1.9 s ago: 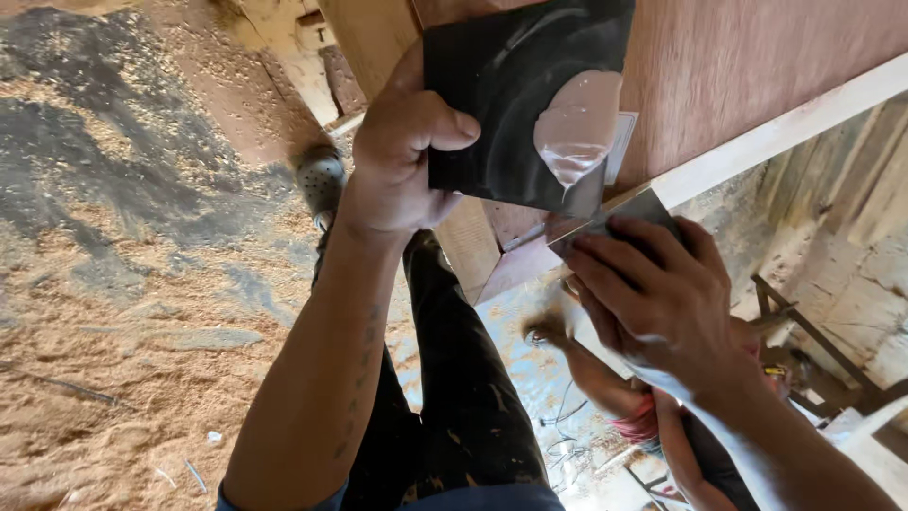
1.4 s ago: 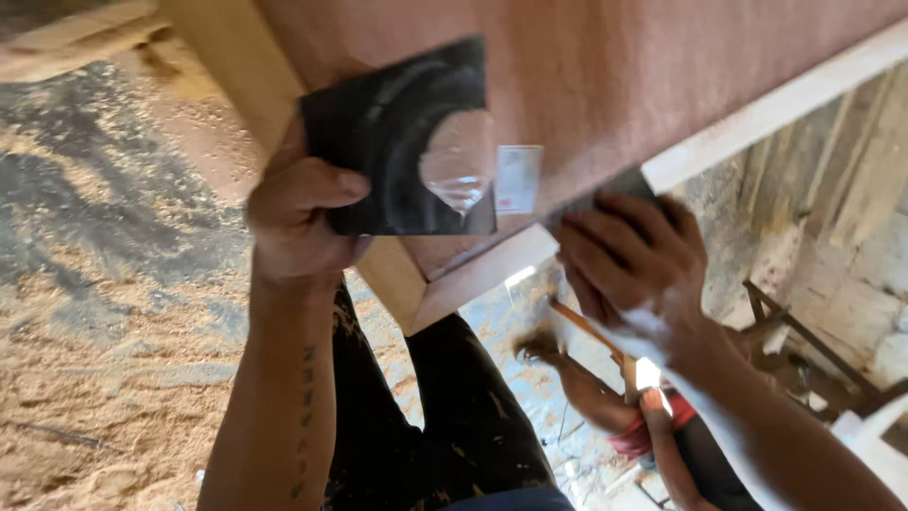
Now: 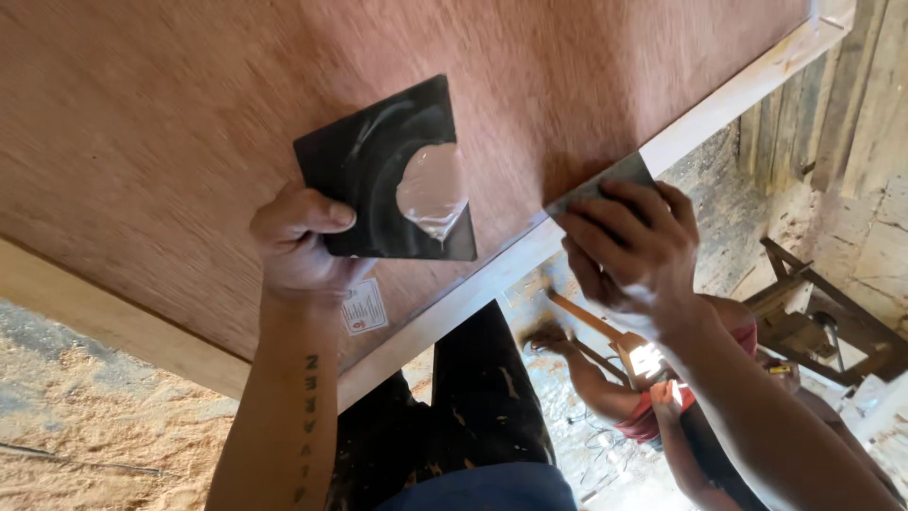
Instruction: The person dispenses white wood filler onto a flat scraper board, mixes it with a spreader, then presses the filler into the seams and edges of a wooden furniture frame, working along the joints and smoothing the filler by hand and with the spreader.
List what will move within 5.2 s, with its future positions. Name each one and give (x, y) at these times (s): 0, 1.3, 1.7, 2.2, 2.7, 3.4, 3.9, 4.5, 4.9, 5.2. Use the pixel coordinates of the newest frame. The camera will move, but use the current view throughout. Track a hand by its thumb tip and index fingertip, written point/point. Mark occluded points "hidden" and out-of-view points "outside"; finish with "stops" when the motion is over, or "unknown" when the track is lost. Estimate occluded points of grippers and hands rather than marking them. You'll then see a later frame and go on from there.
large dark scraper board with filler: (392, 179) (621, 14) (612, 28) (595, 61) (624, 59) (655, 70) (599, 49) (652, 24) (633, 24) (651, 23)
small gray metal spreader: (604, 196) (756, 83) (678, 139) (689, 142) (694, 131) (744, 141) (706, 117) (788, 47) (798, 35) (792, 41)
left hand: (326, 213)/(376, 158) (550, 51)/(594, 14) (549, 70)/outside (537, 112)/(582, 12) (585, 87)/outside (626, 91)/(646, 12) (550, 71)/outside (601, 50)/(604, 36) (576, 33)/outside (602, 24)/outside
right hand: (566, 240)/(560, 222) (703, 136)/(709, 113) (645, 185)/(642, 164) (647, 189)/(648, 175) (651, 178)/(650, 157) (718, 180)/(726, 159) (669, 166)/(669, 150) (743, 96)/(744, 78) (748, 102)/(757, 78) (743, 107)/(750, 84)

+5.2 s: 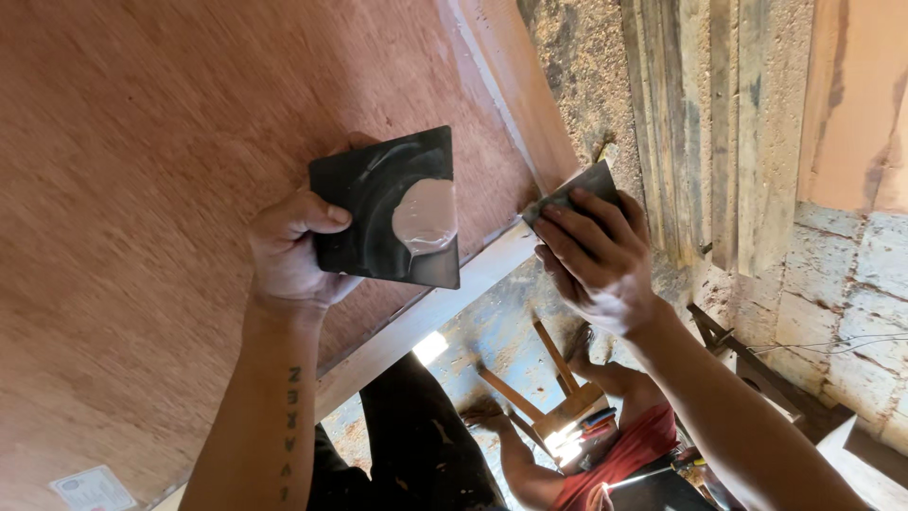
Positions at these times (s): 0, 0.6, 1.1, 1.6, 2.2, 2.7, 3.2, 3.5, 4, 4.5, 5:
large dark scraper board with filler: (390, 207) (403, 203) (411, 200) (402, 200) (401, 197) (354, 282) (234, 421) outside outside outside outside
small gray metal spreader: (573, 199) (542, 228) (538, 253) (572, 225) (528, 277) (471, 344) (340, 456) outside outside outside outside
left hand: (328, 215)/(386, 154) (340, 207)/(397, 142) (348, 208)/(397, 149) (346, 201)/(394, 147) (343, 204)/(386, 149) (326, 315)/(339, 239) (220, 456)/(222, 391) outside outside outside outside
right hand: (543, 253)/(543, 235) (497, 282)/(493, 268) (505, 288)/(497, 267) (538, 251)/(539, 236) (522, 254)/(525, 236) (476, 378)/(463, 353) (351, 488)/(326, 463) outside outside outside outside

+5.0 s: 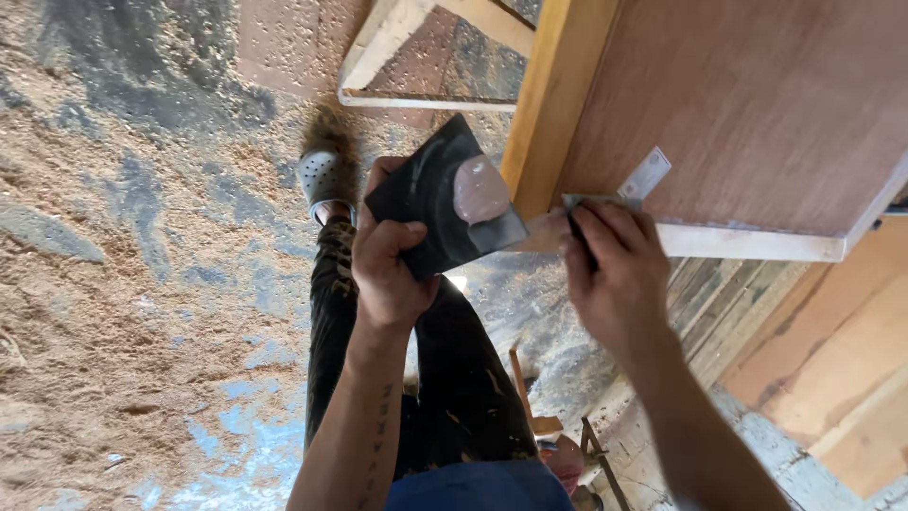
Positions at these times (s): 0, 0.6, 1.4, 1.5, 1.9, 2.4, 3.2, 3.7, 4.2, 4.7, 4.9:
large dark scraper board with filler: (445, 199) (404, 185) (486, 301) (542, 333) (641, 366) (405, 167) (496, 138) (663, 173) (726, 208) (710, 136) (708, 141)
small gray metal spreader: (596, 213) (543, 263) (575, 386) (634, 430) (651, 417) (614, 218) (653, 239) (698, 245) (735, 241) (723, 242) (730, 177)
left hand: (406, 233)/(421, 168) (355, 219)/(370, 142) (447, 332)/(481, 243) (510, 358)/(545, 280) (622, 375)/(650, 311) (343, 198)/(373, 91) (443, 156)/(475, 76) (634, 198)/(658, 122) (702, 211)/(715, 174) (687, 148)/(705, 84) (683, 141)/(704, 86)
right hand: (567, 238)/(574, 210) (501, 291)/(508, 265) (588, 380)/(573, 351) (659, 431)/(644, 396) (646, 435)/(649, 400) (556, 235)/(561, 210) (609, 275)/(603, 241) (660, 271)/(657, 247) (697, 256)/(692, 235) (686, 257)/(679, 233) (711, 187)/(703, 172)

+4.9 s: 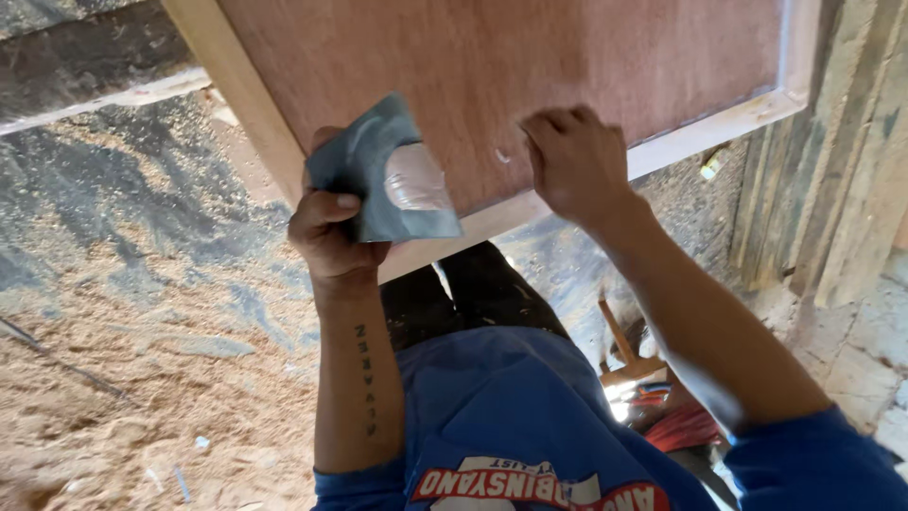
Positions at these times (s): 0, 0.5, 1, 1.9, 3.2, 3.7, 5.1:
large dark scraper board with filler: (383, 176) (353, 206) (473, 190) (570, 180) (449, 177) (463, 185) (550, 208)
small gray metal spreader: (546, 122) (589, 158) (649, 209) (702, 209) (649, 279) (552, 277) hidden
left hand: (340, 201)/(351, 144) (299, 219)/(326, 162) (421, 200)/(455, 144) (518, 196)/(551, 114) (414, 193)/(418, 125) (420, 212)/(416, 163) (509, 232)/(510, 169)
right hand: (528, 143)/(522, 130) (534, 253)/(530, 253) (710, 206)/(666, 174) (693, 211)/(685, 188) (688, 304)/(626, 251) (544, 288)/(544, 250) (732, 118)/(718, 106)

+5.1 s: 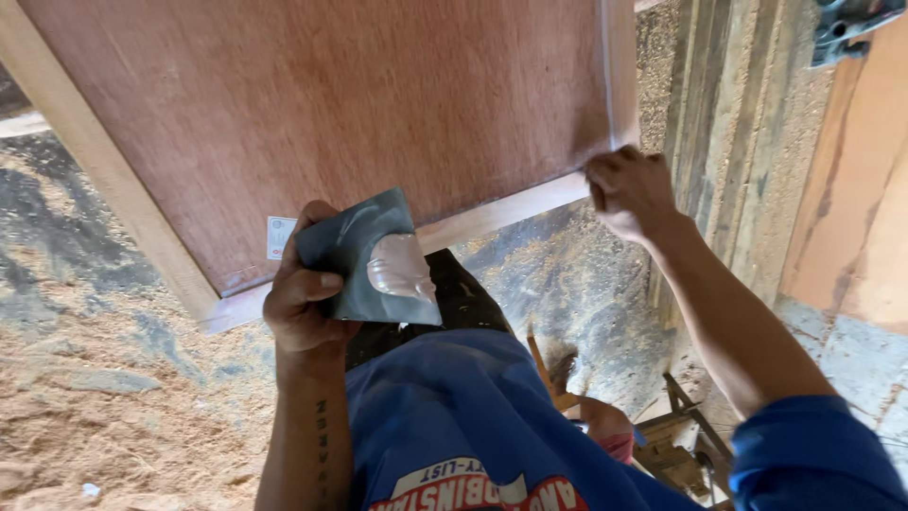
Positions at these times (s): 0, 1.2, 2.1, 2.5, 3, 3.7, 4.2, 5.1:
large dark scraper board with filler: (370, 263) (206, 292) (372, 262) (534, 257) (689, 255) (689, 94) (655, 198) (671, 205)
small gray metal spreader: hidden hidden (470, 322) (607, 346) (816, 310) (837, 170) (756, 71) (597, 99)
left hand: (325, 285)/(334, 226) (161, 331)/(156, 271) (341, 273)/(354, 237) (504, 261)/(523, 215) (672, 250)/(689, 212) (659, 111)/(661, 63) (653, 230)/(616, 206) (669, 220)/(642, 208)
right hand: (585, 182)/(577, 171) (481, 224)/(482, 214) (502, 332)/(471, 281) (591, 351)/(582, 318) (778, 341)/(786, 318) (907, 131)/(851, 143) (764, 89)/(740, 81) (634, 96)/(617, 112)

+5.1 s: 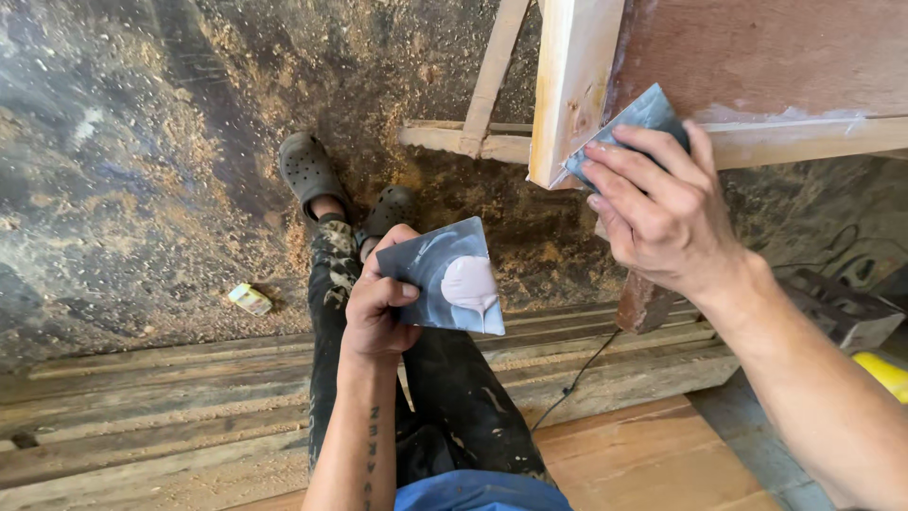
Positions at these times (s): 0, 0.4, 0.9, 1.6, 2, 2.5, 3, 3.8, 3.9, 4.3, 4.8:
large dark scraper board with filler: (443, 277) (449, 266) (457, 265) (439, 264) (437, 269) (447, 279) (496, 229) (473, 195) (467, 194) (456, 184) (423, 198)
small gray metal spreader: (627, 139) (640, 141) (644, 138) (615, 163) (612, 160) (636, 147) (622, 239) (656, 152) (653, 149) (631, 128) (613, 139)
left hand: (414, 277)/(432, 230) (425, 263)/(443, 214) (435, 261)/(453, 211) (413, 263)/(433, 205) (408, 267)/(428, 212) (421, 275)/(438, 228) (468, 261)/(477, 213) (440, 224)/(444, 174) (435, 226)/(438, 174) (419, 219)/(423, 166) (387, 225)/(396, 174)
right hand: (602, 200)/(592, 177) (613, 193)/(601, 169) (617, 191)/(604, 164) (594, 212)/(574, 185) (590, 209)/(576, 188) (607, 185)/(595, 160) (596, 297)/(587, 263) (650, 161)/(651, 128) (645, 153)/(649, 122) (636, 151)/(629, 127) (636, 139)/(619, 126)

